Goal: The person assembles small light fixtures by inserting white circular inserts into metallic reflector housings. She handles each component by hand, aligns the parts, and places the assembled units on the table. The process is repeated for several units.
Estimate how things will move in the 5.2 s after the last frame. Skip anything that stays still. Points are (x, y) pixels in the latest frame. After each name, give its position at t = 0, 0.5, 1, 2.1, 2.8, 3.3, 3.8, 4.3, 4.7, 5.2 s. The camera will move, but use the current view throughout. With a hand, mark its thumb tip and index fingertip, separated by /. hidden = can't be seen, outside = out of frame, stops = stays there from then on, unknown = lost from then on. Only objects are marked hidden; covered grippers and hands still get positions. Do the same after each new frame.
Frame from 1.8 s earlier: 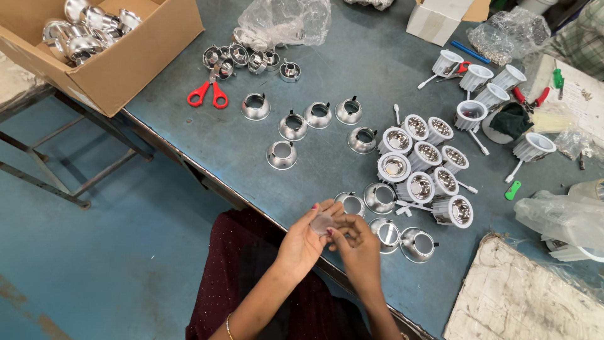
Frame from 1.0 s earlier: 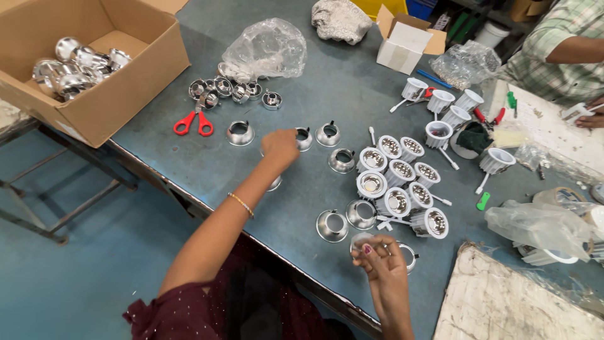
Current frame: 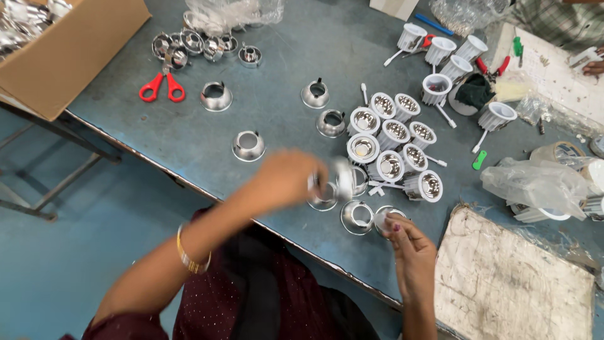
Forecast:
chrome reflector cone: (316, 181) (293, 208) stops
chrome reflector cone: (343, 179) (323, 231) (314, 236) (316, 236) (314, 235) (315, 235) (315, 218) stops
translucent white disc: (390, 221) (355, 230) (328, 239) (326, 237) (324, 238) (324, 237) (328, 213) hidden hidden hidden
translucent white disc: hidden hidden hidden hidden hidden hidden hidden (297, 238) (290, 236) (316, 216)
left hand: (309, 189)/(313, 183) (310, 243)/(316, 228) (310, 250)/(312, 220) (317, 255)/(315, 221) (317, 253)/(314, 221) (313, 246)/(307, 224) (278, 232)/(293, 215) (280, 228)/(303, 220) (280, 224)/(302, 218) (279, 220)/(285, 213)
right hand: (396, 226)/(388, 219) (364, 233)/(361, 223) (340, 237)/(340, 223) (337, 232)/(336, 228) (340, 243)/(332, 228) (335, 253)/(333, 227) (307, 248)/(315, 219) (308, 238)/(311, 223) (306, 236)/(304, 231) (323, 215)/(324, 205)

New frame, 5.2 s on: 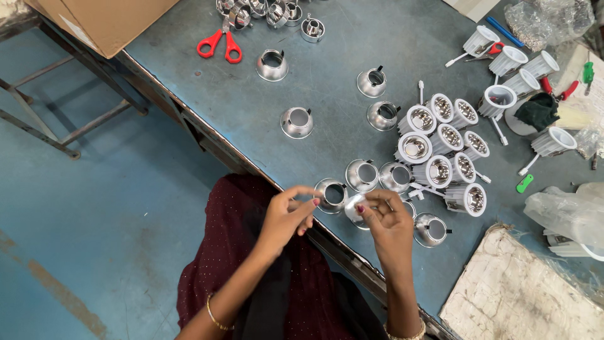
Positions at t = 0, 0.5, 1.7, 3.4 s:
translucent white disc: (355, 207) (353, 196) (328, 193) hidden
left hand: (316, 203)/(321, 197) (331, 209)/(327, 200) (324, 212)/(324, 180) unknown
right hand: (363, 208)/(365, 197) (365, 194)/(364, 193) (336, 190)/(336, 182) (377, 176)/(374, 172)

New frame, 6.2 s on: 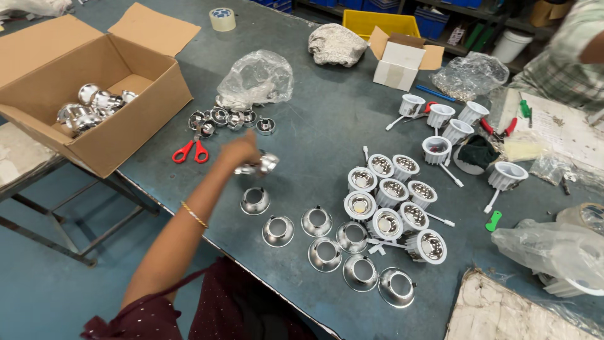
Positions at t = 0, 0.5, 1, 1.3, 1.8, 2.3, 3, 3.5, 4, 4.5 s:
chrome reflector cone: (245, 168) (223, 170) (254, 279) (256, 258) (260, 224) stops
chrome reflector cone: (267, 163) (241, 162) (277, 289) (286, 238) (276, 258) stops
chrome reflector cone: (261, 169) (242, 154) (295, 270) (293, 214) (291, 226) stops
translucent white disc: hidden hidden hidden hidden hidden hidden hidden (261, 291) (256, 279) (271, 274)
stack of translucent white discs: hidden hidden hidden hidden (367, 317) (323, 307) (259, 293) (258, 299) (255, 297) hidden
left hand: (262, 172)/(249, 135) (235, 161)/(228, 151) (268, 278)/(286, 268) (275, 234)/(285, 223) (273, 248)/(283, 222) (278, 262)/(311, 259) (246, 268)/(278, 257) (250, 272)/(276, 265) (250, 273)/(268, 273) (259, 277)/(265, 286)

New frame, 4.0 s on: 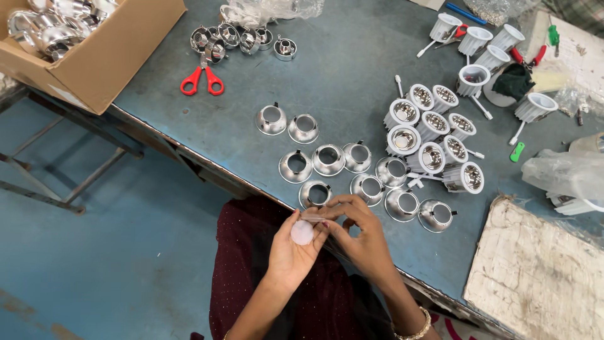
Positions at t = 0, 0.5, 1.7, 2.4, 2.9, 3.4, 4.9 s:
chrome reflector cone: (295, 166) (295, 166) (295, 166) (295, 166) (295, 166) (296, 167) (314, 205)
chrome reflector cone: (315, 195) (315, 195) (315, 204) (314, 202) (318, 204) (315, 203) (341, 170)
translucent white disc: (311, 216) (321, 211) (325, 197) (318, 200) (319, 202) (318, 202) (345, 167)
left hand: (294, 211)/(312, 210) (307, 214)/(313, 222) (324, 222)/(306, 190) (322, 219)/(310, 186) (315, 207)/(312, 190) (296, 177)/(291, 162) (295, 198)/(332, 188)
right hand: (329, 224)/(326, 216) (334, 224)/(334, 216) (338, 194)/(334, 187) (328, 195)/(325, 189) (324, 194)/(336, 196) (313, 218)/(318, 197) (312, 244)/(317, 212)

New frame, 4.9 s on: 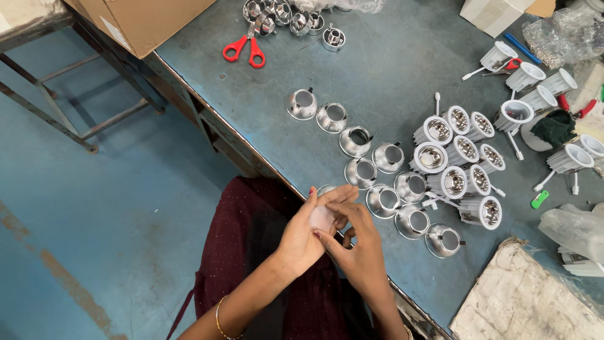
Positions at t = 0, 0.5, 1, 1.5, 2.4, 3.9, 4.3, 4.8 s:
chrome reflector cone: (327, 195) (327, 195) (330, 202) (332, 200) (331, 199) (327, 164) (324, 160) (324, 160)
chrome reflector cone: (355, 141) (355, 141) (355, 141) (355, 141) (355, 141) (360, 135) (365, 136) (348, 206)
translucent white disc: (322, 219) (374, 202) (350, 203) (337, 198) (335, 198) (329, 163) (327, 157) (327, 157)
translucent white disc: hidden hidden hidden hidden hidden hidden (290, 181) (314, 203)
left hand: (310, 187)/(349, 187) (318, 195)/(322, 179) (338, 219)/(333, 196) (333, 217)/(334, 184) (333, 216)/(334, 184) (325, 170)/(314, 151) (287, 149)/(309, 148) (309, 179)/(329, 163)
right hand: (316, 236)/(329, 206) (382, 208)/(380, 196) (360, 207)/(360, 195) (347, 197)/(348, 196) (345, 202)/(348, 197) (354, 150)/(360, 137) (361, 162)/(363, 156) (344, 224)/(349, 207)

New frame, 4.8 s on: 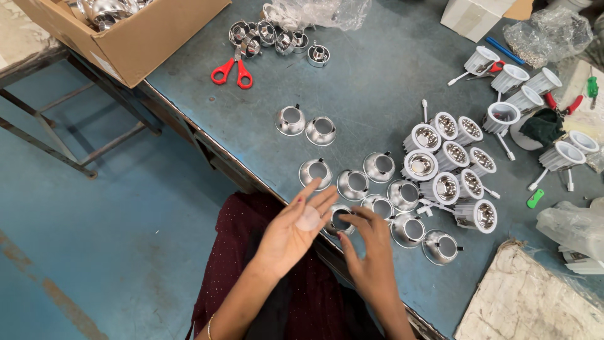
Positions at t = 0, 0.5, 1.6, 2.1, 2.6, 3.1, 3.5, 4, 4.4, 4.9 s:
translucent white disc: (307, 218) (365, 211) (347, 219) stops
left hand: (300, 196)/(320, 178) (341, 242)/(325, 176) (349, 242)/(335, 185) (348, 242)/(336, 186) (350, 243)/(335, 187) (350, 243)/(335, 187) (347, 240)/(336, 189) (348, 239)/(336, 188) (348, 240)/(337, 194) (346, 239)/(346, 210)
right hand: (339, 238)/(342, 220) (373, 218)/(372, 206) (361, 221)/(360, 217) (360, 220)/(360, 217) (360, 220)/(357, 214) (358, 238)/(353, 219) (363, 241)/(353, 221) (363, 235)/(350, 224) (365, 234)/(364, 230) (366, 233)/(364, 227)

